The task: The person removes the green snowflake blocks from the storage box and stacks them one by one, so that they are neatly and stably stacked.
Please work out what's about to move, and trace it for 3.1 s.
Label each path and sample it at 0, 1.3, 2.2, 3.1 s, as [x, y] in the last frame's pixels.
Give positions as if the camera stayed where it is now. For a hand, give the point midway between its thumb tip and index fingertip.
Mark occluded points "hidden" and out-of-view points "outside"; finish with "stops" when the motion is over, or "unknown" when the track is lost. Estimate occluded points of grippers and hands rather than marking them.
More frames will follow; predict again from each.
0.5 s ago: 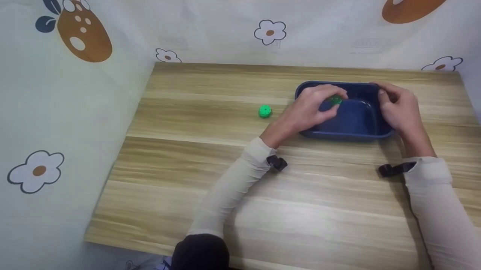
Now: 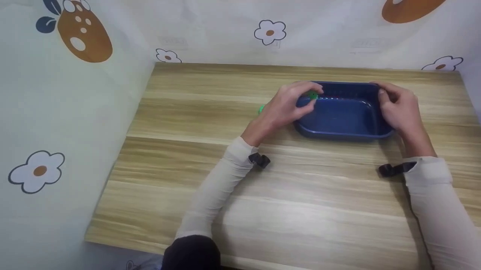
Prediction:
green snowflake block: [313, 96] [279, 100] [265, 109] [265, 110]
left hand: [316, 99] [280, 104] [266, 113] [267, 115]

